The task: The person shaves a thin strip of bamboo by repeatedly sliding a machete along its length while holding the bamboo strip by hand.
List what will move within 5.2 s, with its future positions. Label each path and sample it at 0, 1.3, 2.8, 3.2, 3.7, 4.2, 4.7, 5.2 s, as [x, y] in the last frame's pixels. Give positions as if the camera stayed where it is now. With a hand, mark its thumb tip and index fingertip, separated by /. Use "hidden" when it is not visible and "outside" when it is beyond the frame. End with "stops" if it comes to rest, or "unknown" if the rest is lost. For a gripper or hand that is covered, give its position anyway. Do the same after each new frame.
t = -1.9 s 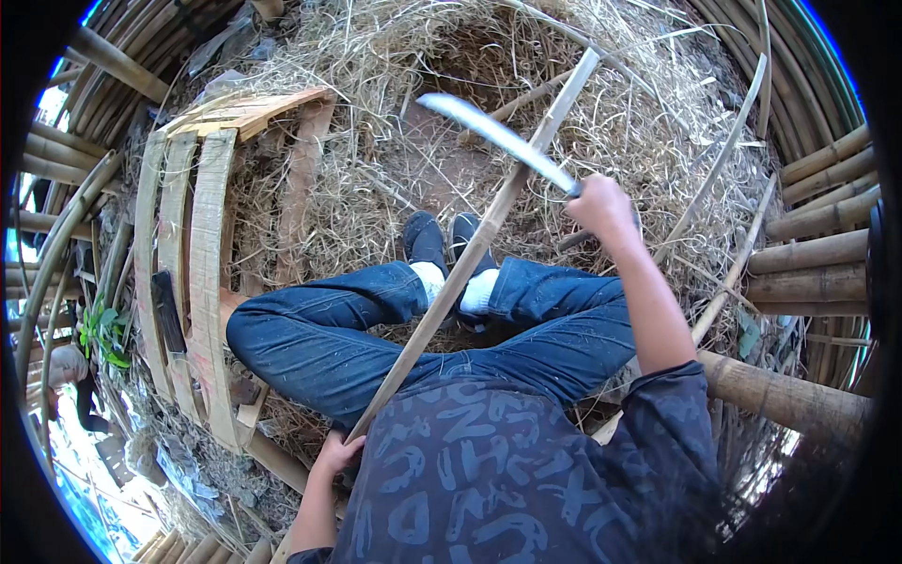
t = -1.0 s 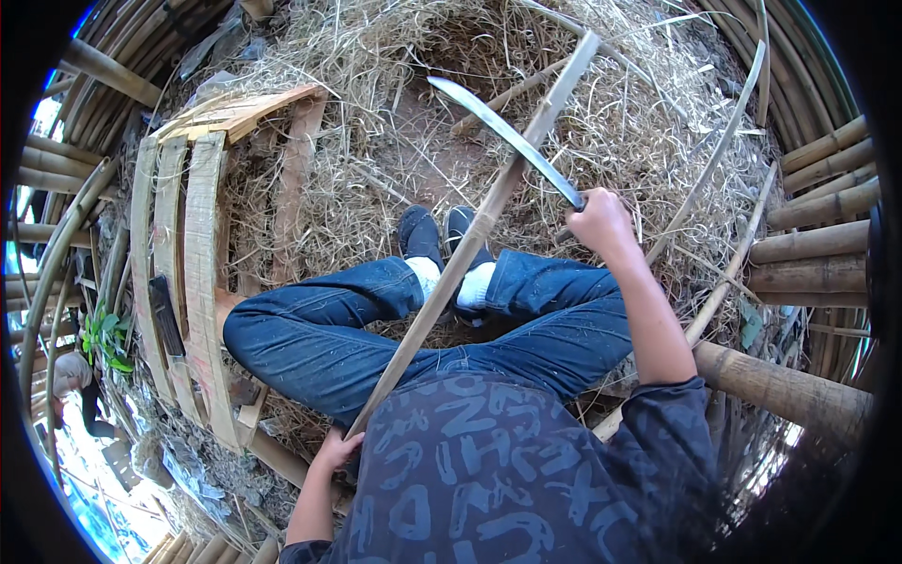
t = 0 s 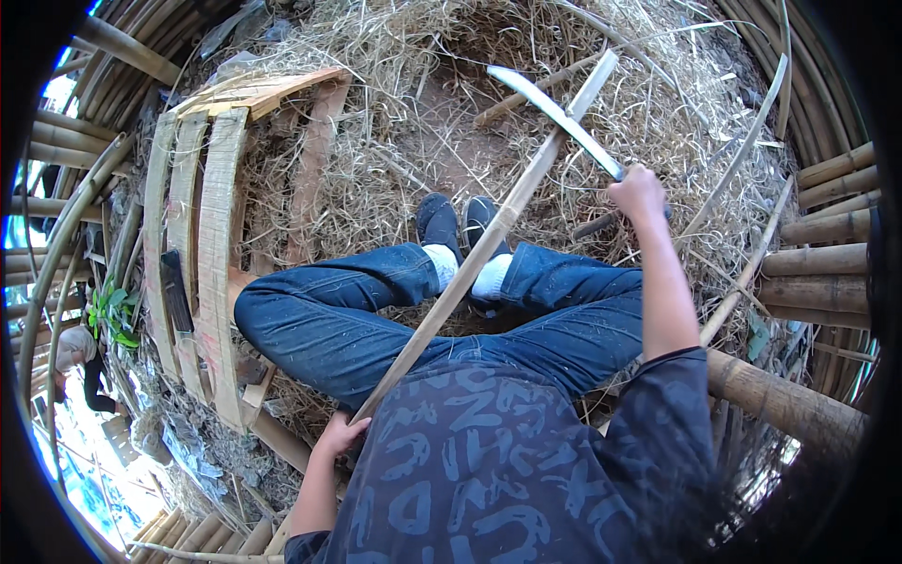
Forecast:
machete with black handle: [572, 127] [658, 162] [392, 295] [460, 209] [443, 218] [393, 304] [464, 189] [451, 202]
flat bamboo strip: [490, 240] [509, 204] [439, 247] stops
left hand: [368, 420]/[358, 414] [379, 417]/[380, 412] [376, 391]/[372, 406] stops
right hand: [620, 184]/[627, 181] [594, 228]/[601, 238] [463, 313]/[462, 299] [512, 251]/[517, 248] [486, 273]/[497, 263] [464, 302]/[464, 292] [504, 244]/[517, 238] [513, 241]/[515, 228]

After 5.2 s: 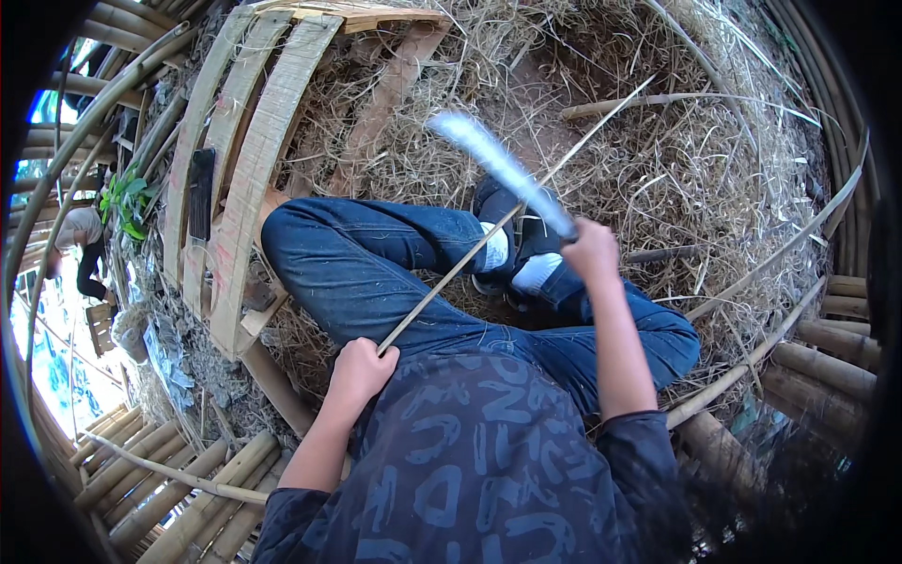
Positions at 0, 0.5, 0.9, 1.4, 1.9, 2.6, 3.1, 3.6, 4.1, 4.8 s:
machete with black handle: [521, 185] [450, 229] [652, 171] [554, 196] [399, 302] [544, 181] [434, 257] [399, 321] [423, 351] [447, 311]
flat bamboo strip: [499, 226] [498, 224] [514, 213] [504, 210] [493, 223] [492, 224] [496, 234] [522, 287] [515, 309] [527, 290]
left hand: [392, 348]/[373, 361] [392, 348]/[371, 360] [392, 345]/[374, 358] [386, 347]/[367, 361] [390, 346]/[371, 357] [390, 345]/[371, 359] [409, 368]/[393, 381] [467, 422]/[438, 414] [482, 425]/[453, 424] [485, 425]/[453, 421]
right hand: [570, 245]/[576, 232] [505, 292]/[513, 276] [633, 217]/[638, 224] [540, 278]/[545, 269] [474, 321]/[474, 302] [572, 252]/[578, 244] [505, 301]/[506, 282] [498, 357]/[507, 338] [521, 352]/[528, 344] [544, 329]/[554, 327]

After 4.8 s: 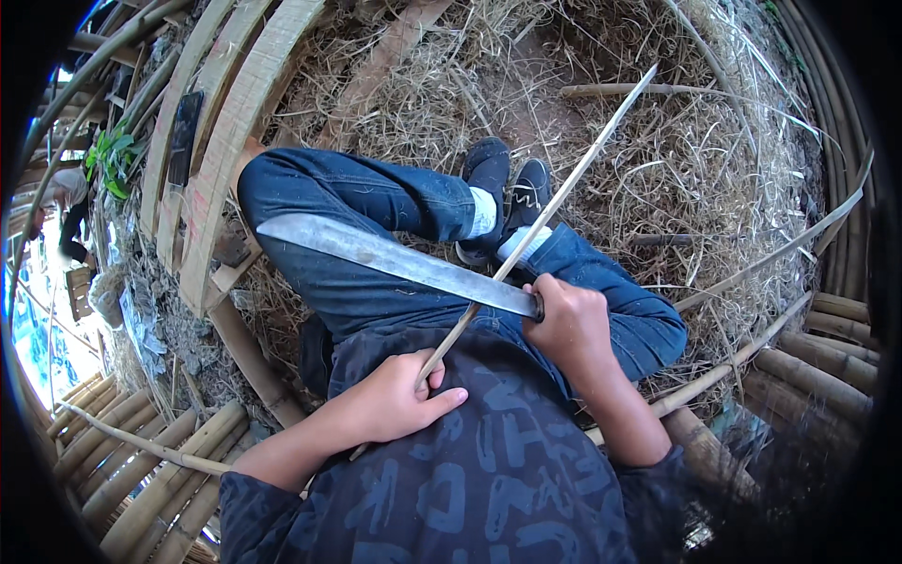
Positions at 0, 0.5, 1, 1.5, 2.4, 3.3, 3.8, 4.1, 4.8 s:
machete with black handle: [430, 271] [602, 153] [413, 282] [598, 149] [602, 150] [474, 238] [528, 198] [578, 164] [527, 170]
flat bamboo strip: [519, 251] [532, 231] [529, 228] [530, 229] [522, 223] [512, 227] [513, 234] [525, 229] [531, 187]
left hand: [465, 397]/[429, 392] [467, 396]/[430, 387] [458, 392]/[423, 384] [464, 392]/[426, 385] [454, 377]/[418, 374] [448, 372]/[412, 373] [449, 371]/[415, 373] [451, 375]/[421, 374] [423, 356]/[403, 359]
right hand: [532, 298]/[544, 296] [628, 229]/[636, 230] [513, 303]/[519, 294] [626, 219]/[637, 223] [625, 219]/[633, 222] [564, 273]/[570, 261] [591, 245]/[601, 234] [617, 233]/[629, 233] [581, 236]/[584, 230]

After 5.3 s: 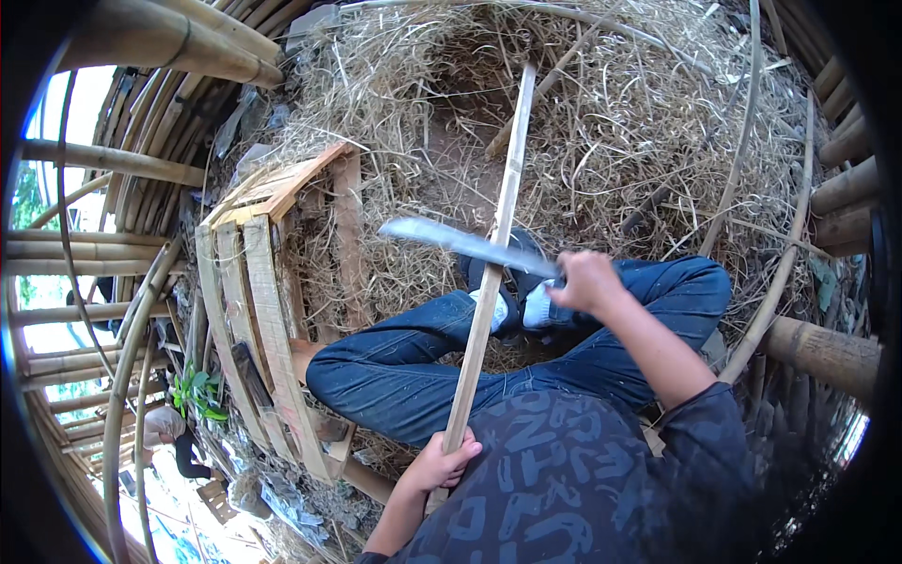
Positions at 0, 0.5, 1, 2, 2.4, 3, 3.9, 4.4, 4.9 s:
machete with black handle: [490, 251] [510, 213] [462, 333] [516, 244] [510, 255] [520, 207] [536, 216] [510, 245] [512, 250]
right hand: [549, 288]/[566, 275] [572, 242]/[575, 234] [543, 308]/[544, 297] [577, 305]/[591, 288] [553, 325]/[582, 303] [586, 256]/[589, 247] [587, 280]/[603, 269] [553, 320]/[552, 313] [577, 345]/[538, 328]

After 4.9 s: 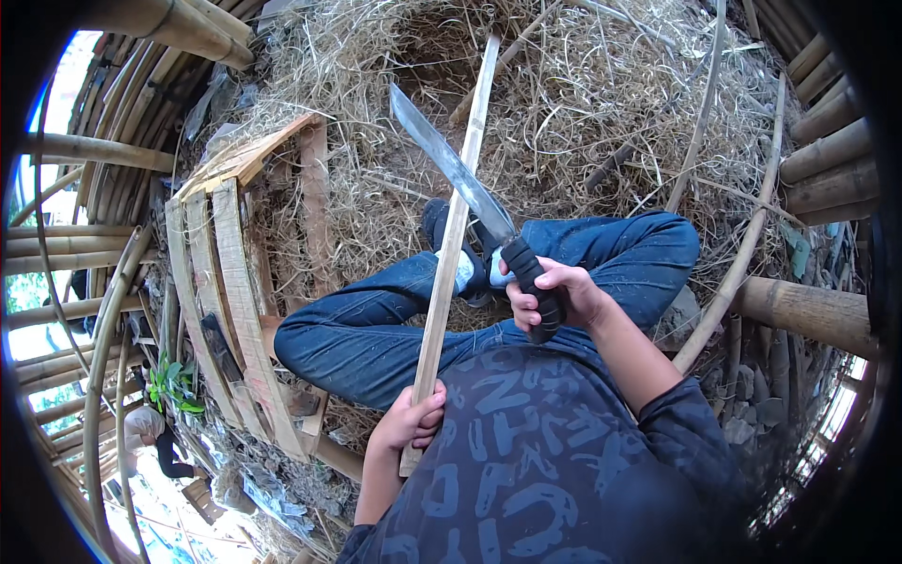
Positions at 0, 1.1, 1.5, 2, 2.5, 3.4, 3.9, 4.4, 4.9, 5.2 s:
machete with black handle: [474, 192] [528, 205] [479, 201] [397, 325] [407, 313] [474, 186] [405, 325] [483, 177] [411, 296] [421, 285]
right hand: [544, 283]/[503, 270] [562, 314]/[531, 288] [530, 311]/[519, 299] [471, 332]/[479, 313] [486, 305]/[491, 293] [540, 230]/[553, 222] [478, 320]/[490, 303] [543, 212]/[555, 209] [491, 297]/[500, 286] [498, 281]/[503, 269]

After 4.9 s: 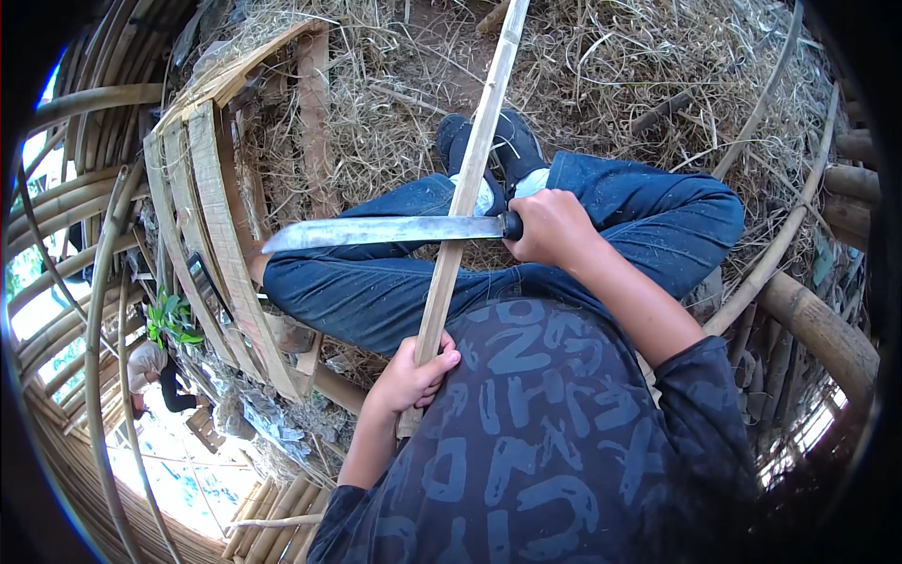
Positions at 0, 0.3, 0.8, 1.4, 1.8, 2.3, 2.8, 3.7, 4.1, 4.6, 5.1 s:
machete with black handle: [420, 228] [432, 216] [513, 89] [423, 210] [508, 91] [439, 189] [498, 93] [388, 286] [404, 312] [416, 308] [420, 302]
flat bamboo strip: [471, 176] [472, 179] [478, 189] [472, 177] [475, 183] [469, 173] [468, 178] [448, 223] [466, 255] stops
left hand: [458, 353]/[450, 356] [458, 350]/[449, 357] [465, 356]/[453, 360] [456, 353]/[448, 357] [458, 353]/[452, 358] [450, 347]/[444, 354] [451, 348]/[445, 354] [395, 365]/[419, 360] [464, 382]/[451, 358] [474, 380]/[462, 355] [476, 378]/[461, 354]
right hand: [513, 238]/[525, 226] [522, 220]/[529, 206] [583, 140]/[591, 136] [491, 238]/[528, 228] [555, 133]/[587, 152] [503, 204]/[537, 195] [553, 126]/[590, 144] [453, 307]/[501, 273] [474, 327]/[521, 294] [483, 320]/[526, 283] [487, 316]/[534, 280]

